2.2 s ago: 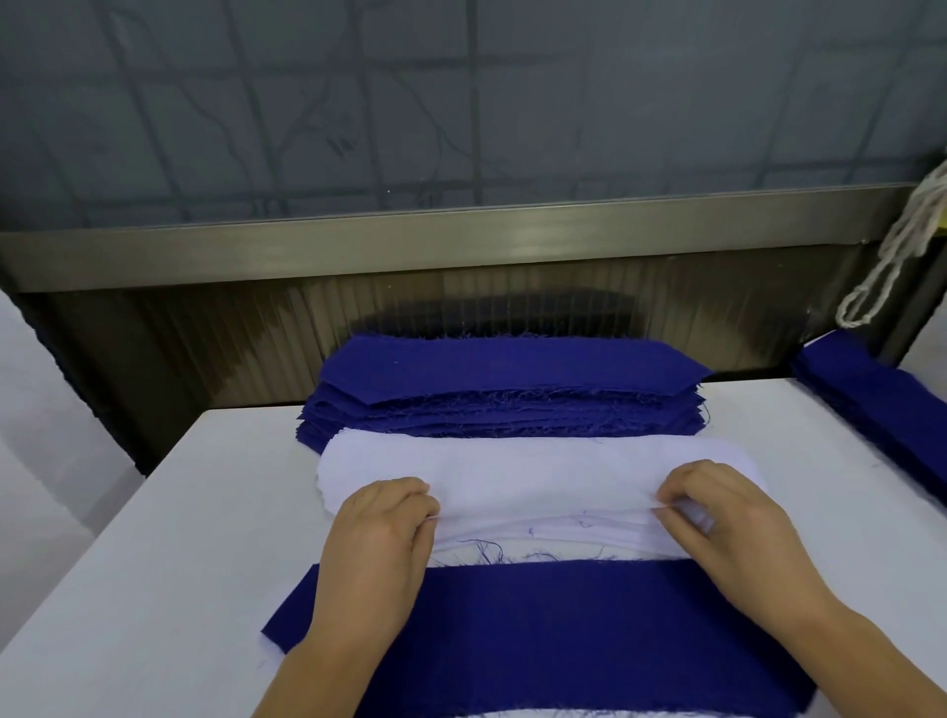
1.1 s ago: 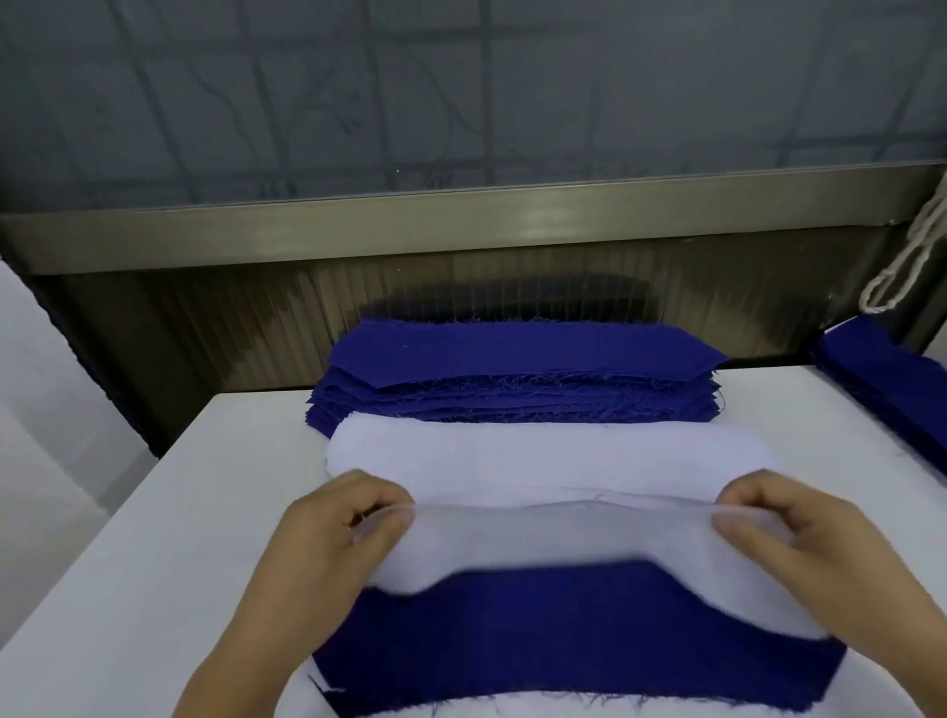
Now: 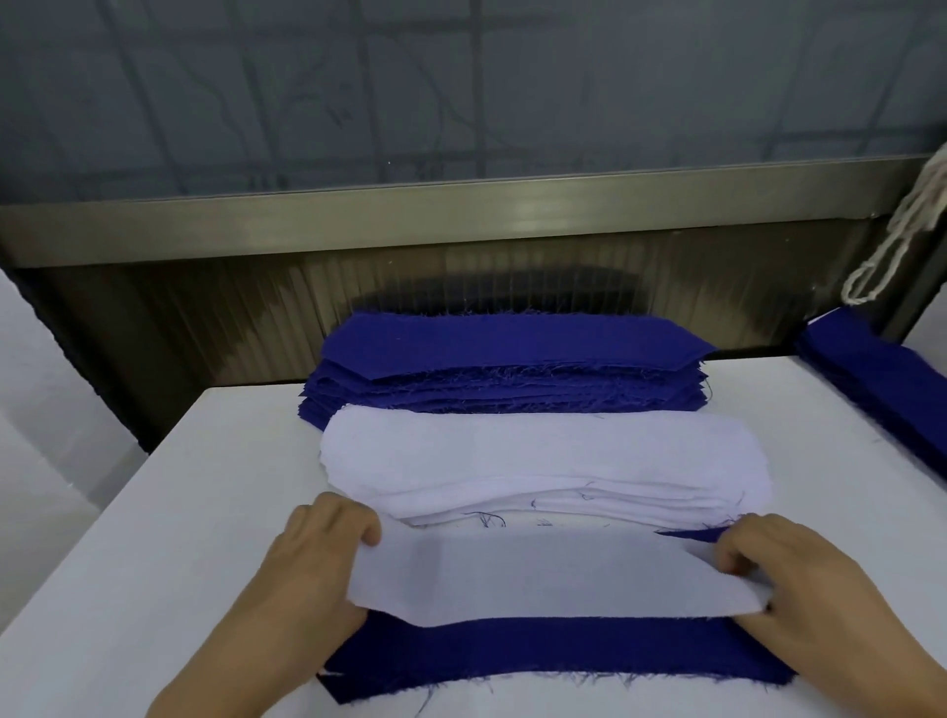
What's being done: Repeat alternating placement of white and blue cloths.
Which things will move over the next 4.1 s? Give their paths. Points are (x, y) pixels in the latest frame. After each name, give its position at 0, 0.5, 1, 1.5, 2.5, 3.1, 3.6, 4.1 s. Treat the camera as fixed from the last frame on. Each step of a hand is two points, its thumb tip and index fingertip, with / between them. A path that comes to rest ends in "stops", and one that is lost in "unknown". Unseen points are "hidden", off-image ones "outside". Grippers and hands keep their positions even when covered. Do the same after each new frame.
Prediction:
white cloth strip: (550, 573) (550, 585) (565, 594) (558, 600) stops
left hand: (352, 590)/(380, 550) (313, 602)/(360, 582) (294, 580)/(340, 564) (397, 630)/(395, 563) (437, 610)/(463, 561) (335, 557)/(370, 555) (451, 482)/(443, 423) (428, 502)/(442, 494)
right hand: (717, 566)/(737, 584) (798, 601)/(743, 564) (850, 593)/(778, 583) (820, 604)/(751, 581) (713, 592)/(694, 597) (659, 489)/(644, 455) (655, 479)/(649, 475) (654, 475)/(650, 466)

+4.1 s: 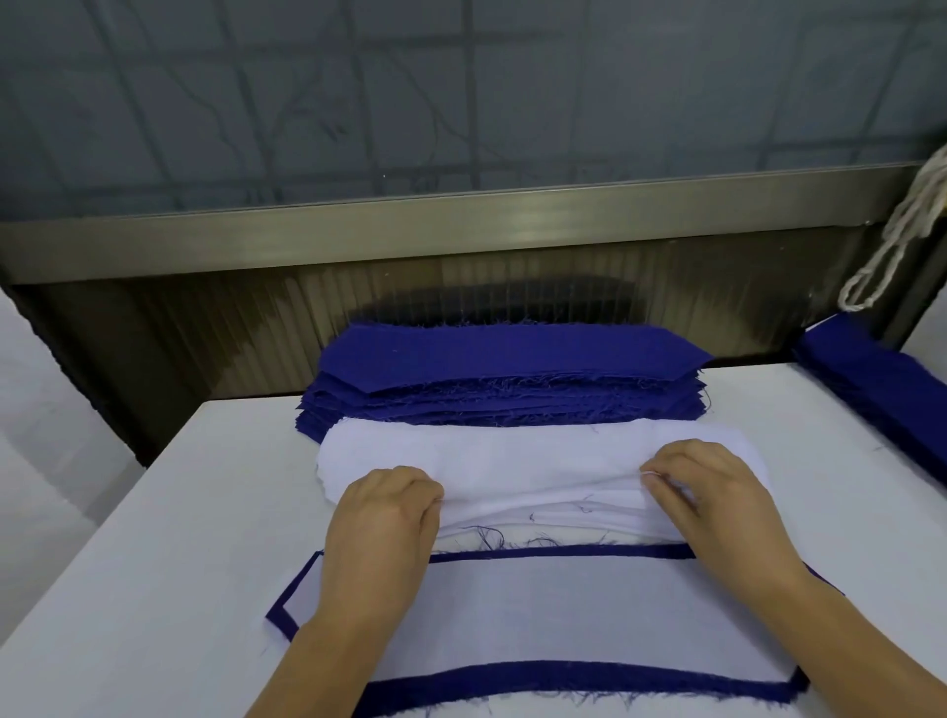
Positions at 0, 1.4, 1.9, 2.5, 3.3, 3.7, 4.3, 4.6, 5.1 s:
white cloth strip: (542, 457) (553, 538) (556, 588) (551, 598) stops
left hand: (426, 516)/(439, 508) (376, 574)/(389, 574) (380, 638)/(390, 642) (350, 646)/(380, 653) (427, 657)/(445, 622) (431, 628)/(459, 613) (394, 491)/(404, 478) (445, 372)/(438, 328) (419, 394)/(430, 394)
right hand: (653, 486)/(649, 477) (736, 555)/(712, 553) (729, 601)/(730, 579) (802, 631)/(761, 605) (802, 585)/(762, 598) (689, 627)/(672, 616) (694, 497)/(680, 479) (618, 378)/(613, 339) (621, 364)/(619, 364)

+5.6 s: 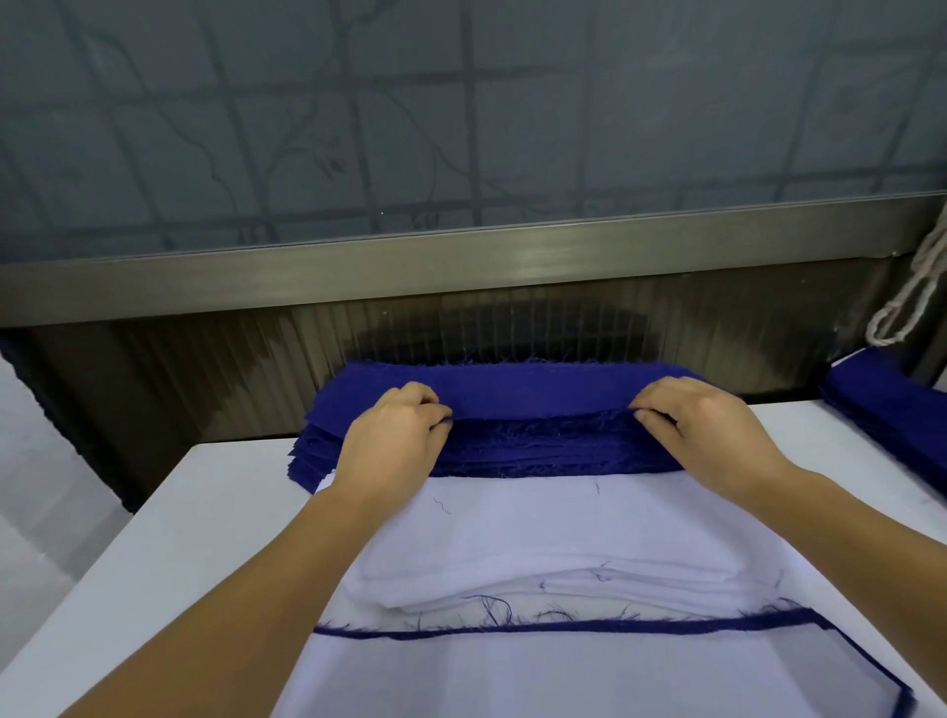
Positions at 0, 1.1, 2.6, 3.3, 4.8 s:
blue cloth strip: (524, 389) (523, 389) (566, 708) (570, 717) outside
left hand: (446, 414)/(453, 399) (459, 399)/(453, 404) (382, 672)/(412, 663) outside outside
right hand: (645, 411)/(631, 409) (551, 416)/(560, 392) (737, 638)/(719, 642) outside outside

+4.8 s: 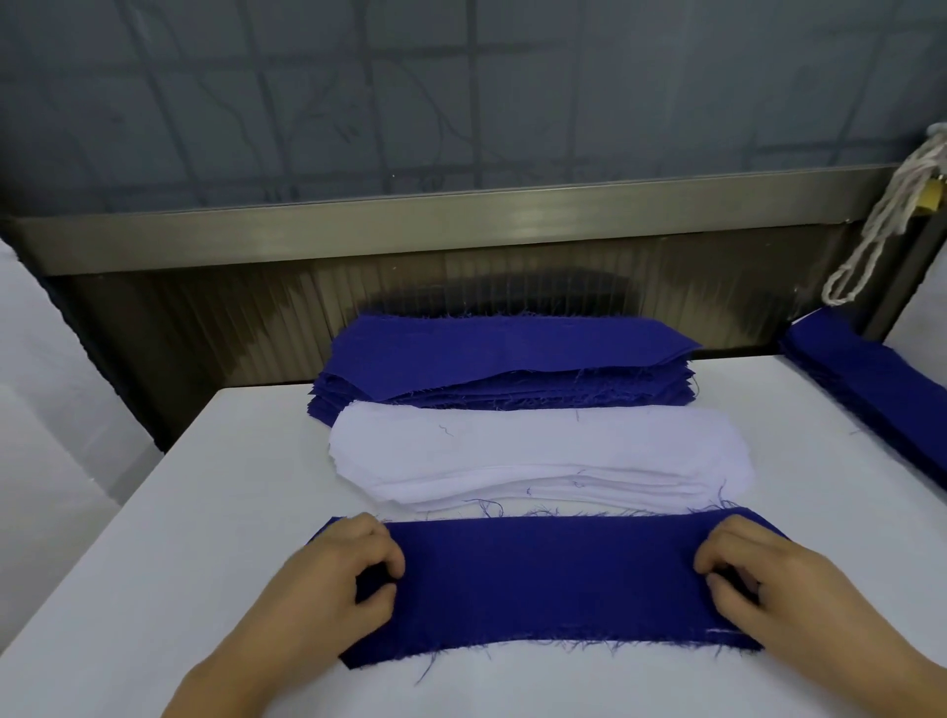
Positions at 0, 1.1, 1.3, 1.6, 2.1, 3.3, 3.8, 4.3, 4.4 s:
blue cloth strip: (545, 577) (544, 603) stops
white cloth strip: (540, 438) (539, 440) (539, 439) (540, 439) (540, 440) (542, 566) (549, 568) stops
left hand: (385, 592)/(396, 590) (437, 490)/(443, 471) (431, 503)/(442, 467) (426, 492)/(439, 476) (410, 478)/(428, 469) (382, 587)/(409, 589) (310, 603)/(372, 562) (284, 603)/(348, 566) (282, 610)/(347, 568)
right hand: (716, 592)/(709, 595) (650, 470)/(643, 462) (649, 473)/(638, 451) (651, 474)/(648, 466) (665, 472)/(654, 473) (700, 580)/(677, 576) (754, 572)/(724, 562) (812, 616)/(738, 567) (825, 619)/(750, 565)

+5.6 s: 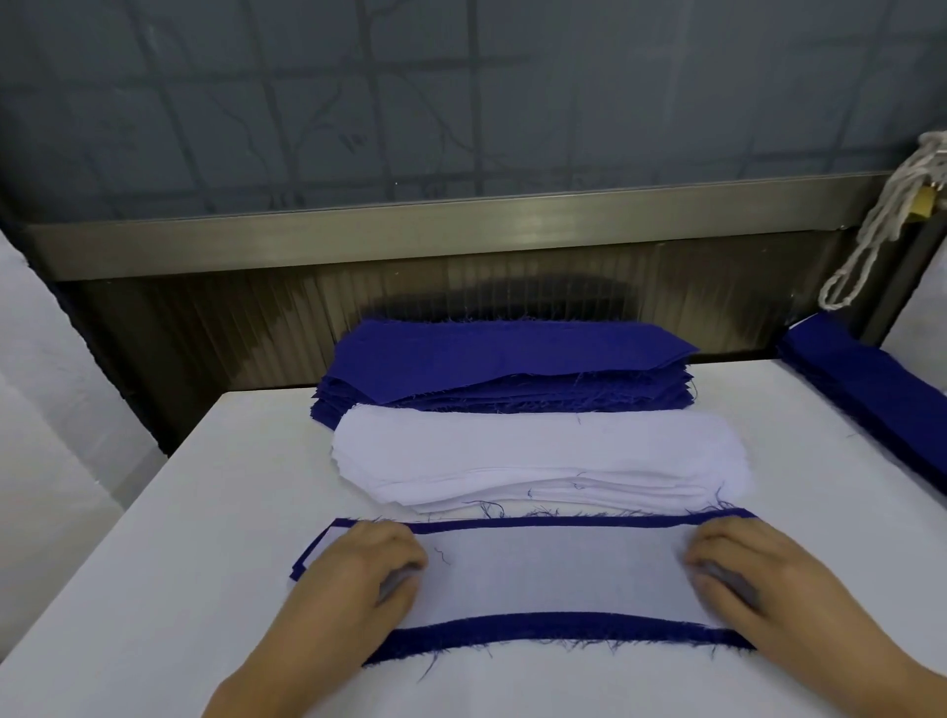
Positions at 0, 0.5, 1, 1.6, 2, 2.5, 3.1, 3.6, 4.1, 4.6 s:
white cloth strip: (539, 441) (539, 441) (542, 445) (555, 484) (565, 583) (541, 525) (546, 566) stops
left hand: (412, 579)/(431, 579) (460, 469)/(450, 421) (450, 506)/(453, 474) (434, 495)/(452, 498) (417, 533)/(430, 541) (378, 563)/(408, 556) (369, 596)/(403, 598) (397, 604)/(413, 609) (404, 577)/(433, 576) (398, 488)/(406, 472)
right hand: (700, 576)/(691, 573) (639, 483)/(628, 447) (655, 486)/(642, 466) (682, 492)/(671, 503) (685, 550)/(687, 553) (704, 535)/(676, 537) (709, 585)/(700, 598) (720, 606)/(706, 609) (683, 592)/(668, 591) (688, 527)/(677, 511)

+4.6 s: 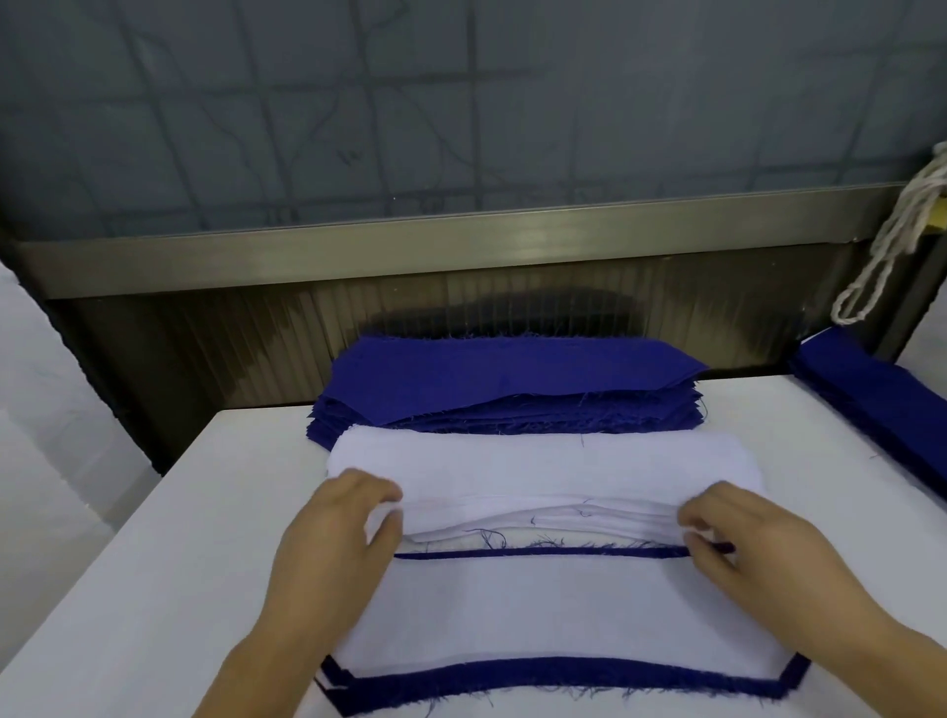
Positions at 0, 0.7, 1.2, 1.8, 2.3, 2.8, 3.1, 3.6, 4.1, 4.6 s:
blue cloth strip: (511, 366) (519, 366) (526, 388) (569, 618) (566, 517) (555, 601) (554, 609) (555, 618) stops
left hand: (394, 517)/(402, 500) (431, 402)/(439, 381) (403, 414)/(413, 406) (410, 583)/(428, 585) (370, 555)/(387, 541) (363, 631)/(388, 638) (362, 651)/(390, 650) (413, 664)/(410, 643) (445, 636)/(460, 602) (398, 543)/(398, 557)
right hand: (702, 560)/(690, 543) (627, 385)/(615, 374) (653, 409)/(632, 400) (710, 570)/(708, 588) (766, 523)/(733, 517) (767, 645)/(735, 634) (764, 634)/(740, 631) (731, 644)/(737, 643) (733, 647)/(705, 624) (699, 549)/(705, 560)

